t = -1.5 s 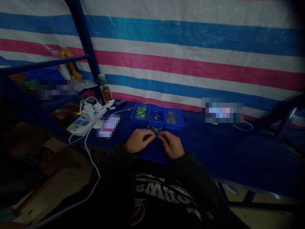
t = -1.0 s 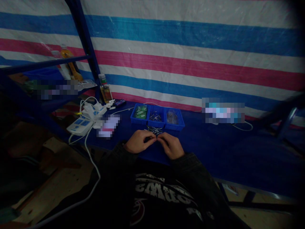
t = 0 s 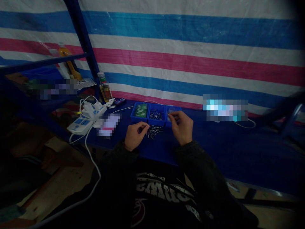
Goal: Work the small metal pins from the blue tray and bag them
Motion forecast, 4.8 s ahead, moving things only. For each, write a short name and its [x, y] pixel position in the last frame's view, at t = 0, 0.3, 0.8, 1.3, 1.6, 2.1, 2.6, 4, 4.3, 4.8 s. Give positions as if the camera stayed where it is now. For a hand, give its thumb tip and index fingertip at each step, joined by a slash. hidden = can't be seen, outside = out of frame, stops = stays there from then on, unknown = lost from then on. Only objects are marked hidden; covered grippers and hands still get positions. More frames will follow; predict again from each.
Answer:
small metal pin: hidden hidden [161, 131] [162, 129] [158, 133] stops
left hand: [149, 127]/[150, 129] [150, 128]/[150, 130] [153, 131]/[153, 132] [153, 131]/[155, 131] [156, 135]/[156, 136] stops
right hand: [170, 116]/[170, 116] [166, 125]/[165, 124] [164, 133]/[162, 131] [166, 130]/[164, 132] [162, 135]/[158, 135] [159, 137]/[156, 136] [161, 135]/[158, 137] [161, 135]/[159, 136] [161, 135]/[160, 137] [159, 137]/[157, 136]

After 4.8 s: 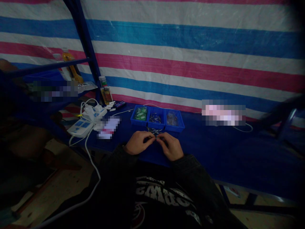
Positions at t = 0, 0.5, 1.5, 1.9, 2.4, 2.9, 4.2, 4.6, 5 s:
left hand: [155, 140]/[156, 141] [155, 139]/[155, 140] [152, 134]/[153, 136] [153, 134]/[153, 136] [155, 138]/[156, 139] stops

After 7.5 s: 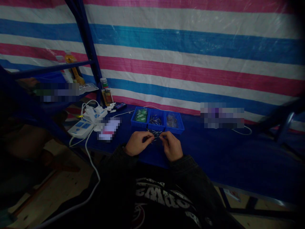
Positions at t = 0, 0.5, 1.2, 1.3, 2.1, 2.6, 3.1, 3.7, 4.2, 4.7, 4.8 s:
small metal pin: [157, 137] [157, 139] [156, 139] [156, 139] [156, 138] [156, 138] [157, 137] [163, 120] hidden hidden hidden
left hand: [154, 138]/[155, 141] [155, 141]/[155, 142] [155, 141]/[156, 142] [154, 141]/[156, 142] [155, 141]/[156, 142] [155, 141]/[156, 142] [154, 139]/[155, 140] [149, 132]/[150, 134] [151, 134]/[152, 135] stops
right hand: [163, 138]/[160, 138] [159, 139]/[157, 141] [158, 140]/[156, 141] [159, 140]/[156, 141] [159, 139]/[157, 141] [159, 139]/[157, 140] [161, 137]/[160, 139] [165, 121]/[165, 117] [163, 136]/[161, 135] stops

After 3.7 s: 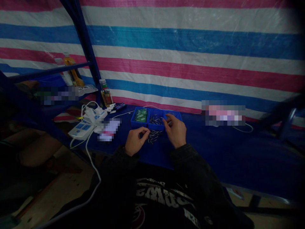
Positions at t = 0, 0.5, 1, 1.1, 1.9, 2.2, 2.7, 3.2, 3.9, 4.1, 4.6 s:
small metal pin: hidden [161, 133] [162, 133] [161, 133] [157, 138] stops
left hand: [149, 133]/[150, 135] [151, 134]/[152, 135] [153, 135]/[153, 136] [153, 135]/[154, 135] [155, 141]/[155, 142] stops
right hand: [164, 120]/[165, 117] [163, 136]/[161, 135] [166, 136]/[164, 137] [165, 135]/[162, 136] [161, 139]/[159, 140] stops

